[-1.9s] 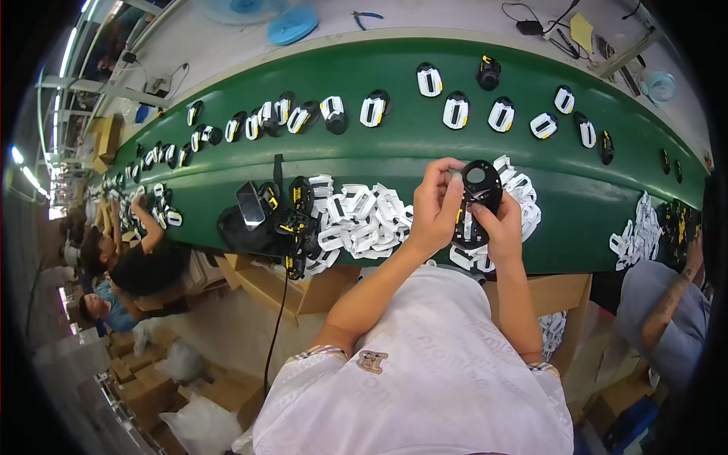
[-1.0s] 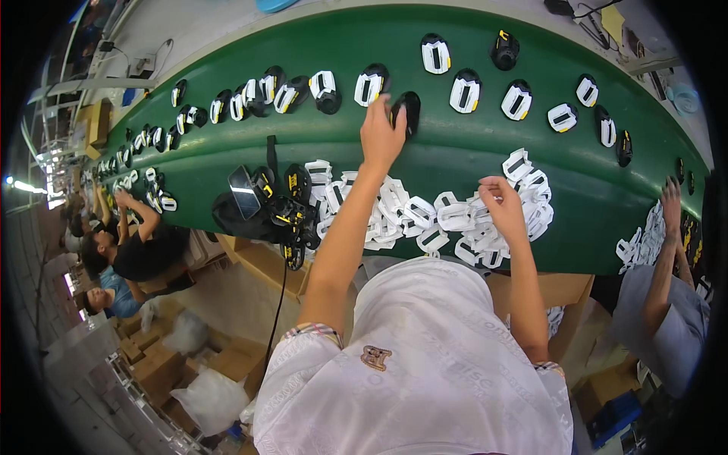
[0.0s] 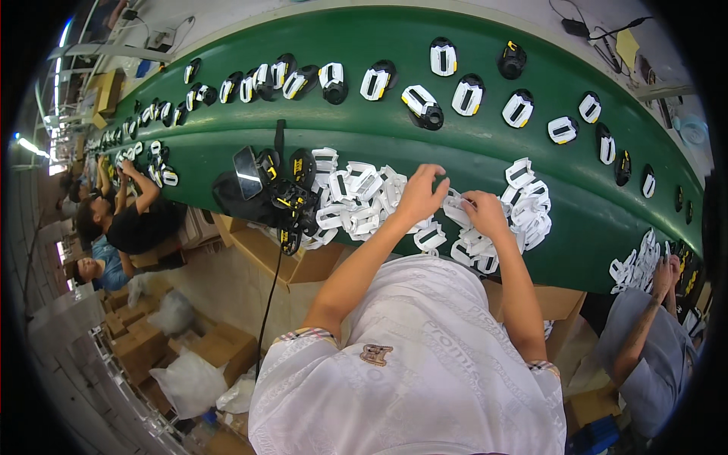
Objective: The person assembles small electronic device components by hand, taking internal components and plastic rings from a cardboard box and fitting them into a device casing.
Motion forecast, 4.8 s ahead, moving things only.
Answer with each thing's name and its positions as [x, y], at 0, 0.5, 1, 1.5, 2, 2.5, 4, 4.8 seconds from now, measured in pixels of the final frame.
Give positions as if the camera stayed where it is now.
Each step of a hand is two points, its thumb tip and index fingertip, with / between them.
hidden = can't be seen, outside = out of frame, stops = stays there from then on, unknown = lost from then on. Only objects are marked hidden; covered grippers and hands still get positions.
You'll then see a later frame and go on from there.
white slotted plastic cover: [458, 207] [474, 209] [480, 223] [497, 232] [503, 239] [513, 228] [535, 195] [545, 202]
left hand: [446, 182]/[441, 170] [469, 198]/[471, 202] [472, 208]/[473, 218] [490, 223]/[486, 236] [500, 224]/[494, 236] [508, 218]/[504, 230] [530, 186]/[525, 197] [543, 194]/[536, 205]
right hand: [464, 203]/[465, 194] [474, 207]/[480, 201] [480, 215]/[476, 225] [509, 232]/[498, 240] [516, 234]/[504, 244] [526, 222]/[511, 235] [542, 197]/[533, 208] [554, 200]/[543, 215]

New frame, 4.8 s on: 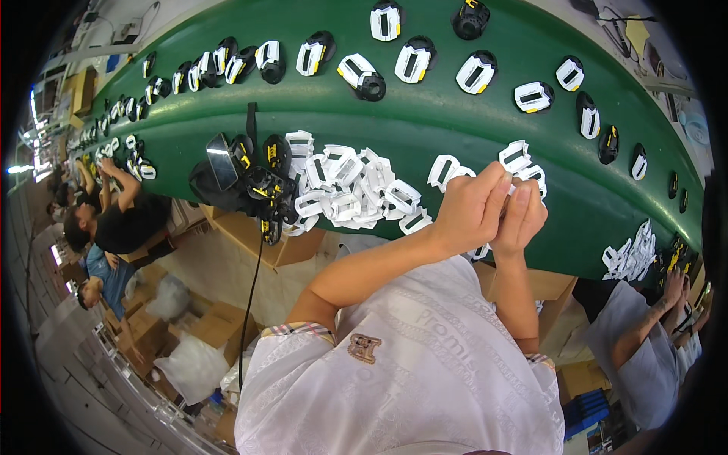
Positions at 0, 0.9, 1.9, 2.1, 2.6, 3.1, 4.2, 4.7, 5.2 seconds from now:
black and yellow oval casing: [471, 18] [471, 18] [443, 4] [452, 7] [447, 155] [441, 296] [438, 373] [438, 434] [473, 366]
white slotted plastic cover: [510, 191] [501, 202] [499, 163] [493, 197] [458, 229] [416, 435] outside hidden hidden
left hand: [509, 181]/[501, 192] [511, 184]/[506, 193] [461, 24]/[436, 18] [463, 24]/[435, 4] [454, 155]/[459, 121] [476, 189]/[493, 183] [483, 259]/[478, 237] [434, 217]/[487, 199] [480, 225]/[486, 202]
right hand: [524, 187]/[511, 202] [532, 190]/[511, 202] [506, 180]/[503, 184] [499, 204]/[497, 209] [503, 158]/[505, 133] [522, 204]/[530, 174] [497, 264]/[497, 233] [485, 286]/[471, 285] [498, 247]/[496, 224]

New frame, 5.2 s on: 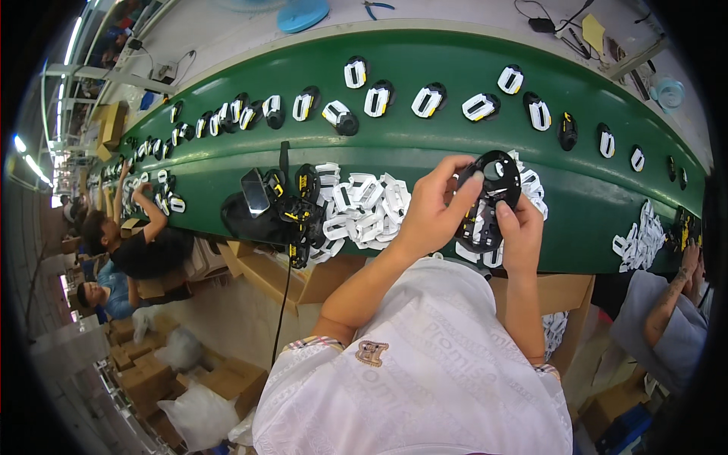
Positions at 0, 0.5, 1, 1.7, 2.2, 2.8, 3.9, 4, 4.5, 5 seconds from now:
black and yellow oval casing: [489, 199] [482, 192] [460, 159] [409, 82] [400, 83] stops
white slotted plastic cover: hidden hidden [452, 186] [445, 188] [449, 194] [468, 210] [479, 212] [479, 212] [478, 206] [487, 210]
left hand: [477, 181]/[479, 169] [463, 178]/[466, 168] [453, 148]/[453, 145] [440, 111]/[431, 98] [440, 188]/[433, 182] [465, 196]/[459, 211] [472, 204]/[469, 219] [471, 204]/[469, 221] [471, 192]/[467, 208] [482, 199]/[480, 211]
right hand: [498, 205]/[493, 192] [484, 206]/[481, 188] [462, 195]/[467, 180] [446, 193]/[451, 168] [450, 195]/[448, 177] [477, 201]/[477, 209] [495, 204]/[484, 218] [496, 203]/[483, 218] [488, 202]/[483, 214] [503, 198]/[489, 212]

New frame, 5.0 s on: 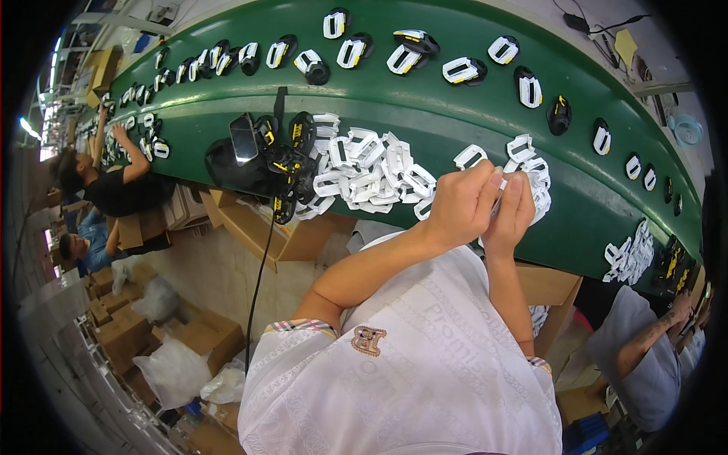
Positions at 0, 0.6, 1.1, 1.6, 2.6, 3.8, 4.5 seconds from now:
black and yellow oval casing: [559, 114] [559, 114] [559, 114] [549, 95] [509, 179] [507, 247] [503, 214]
white slotted plastic cover: [500, 188] [504, 171] [554, 113] [543, 105] [509, 159] [526, 191] [509, 184]
left hand: [497, 175]/[492, 188] [496, 154]/[489, 157] [452, 165]/[448, 159] [472, 164]/[471, 161] [487, 145]/[510, 142] [520, 217]/[523, 161] [500, 200]/[498, 165]
right hand: [519, 179]/[501, 191] [506, 170]/[508, 163] [561, 111]/[564, 110] [533, 109]/[553, 107] [506, 186]/[517, 149] [524, 227]/[538, 187] [521, 209]/[515, 179]

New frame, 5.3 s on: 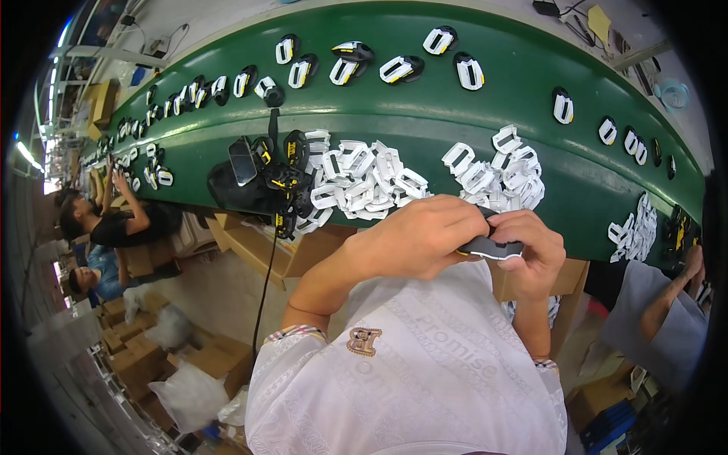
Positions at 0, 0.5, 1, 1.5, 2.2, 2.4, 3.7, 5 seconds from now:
black and yellow oval casing: [487, 237] [475, 227] [464, 207] [492, 186] [465, 188] [455, 189] [452, 153] [477, 80]
white slotted plastic cover: [496, 254] [480, 206] [469, 179] hidden hidden hidden hidden [472, 65]
left hand: [473, 256]/[486, 233] [461, 181]/[465, 191] [479, 188]/[479, 176] [456, 157]/[482, 157] [461, 175]/[454, 145] [452, 170]/[445, 140] [444, 153]/[444, 138] [414, 151]/[423, 157]
right hand: [495, 262]/[503, 231] [483, 215]/[487, 199] [500, 193]/[487, 173] [505, 219]/[490, 210] [492, 195]/[482, 176] [486, 195]/[469, 184] [460, 167]/[461, 157] [470, 84]/[498, 77]

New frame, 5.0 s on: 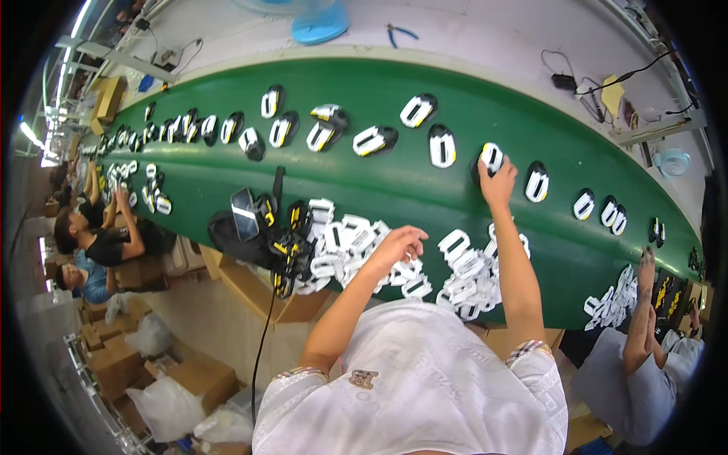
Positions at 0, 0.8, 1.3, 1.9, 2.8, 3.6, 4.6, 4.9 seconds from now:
black and yellow oval casing: [490, 163] [472, 175] stops
white slotted plastic cover: [491, 157] [476, 167] stops
white slotted plastic cover: [454, 242] [444, 268] [437, 285] [443, 286] [459, 278] [474, 302] [484, 309] [487, 309]
left hand: [419, 233]/[426, 238] [443, 272]/[446, 244] [443, 266]/[444, 273] [448, 259]/[445, 272] [453, 260]/[454, 269] [471, 292]/[470, 295] [481, 303]/[480, 304] [481, 300]/[481, 302]
right hand: [482, 163]/[510, 156] [443, 248]/[444, 235] [448, 264]/[448, 274] [454, 271]/[451, 279] [475, 269]/[467, 276] [491, 295]/[482, 308] [501, 304]/[485, 314] [508, 300]/[490, 314]

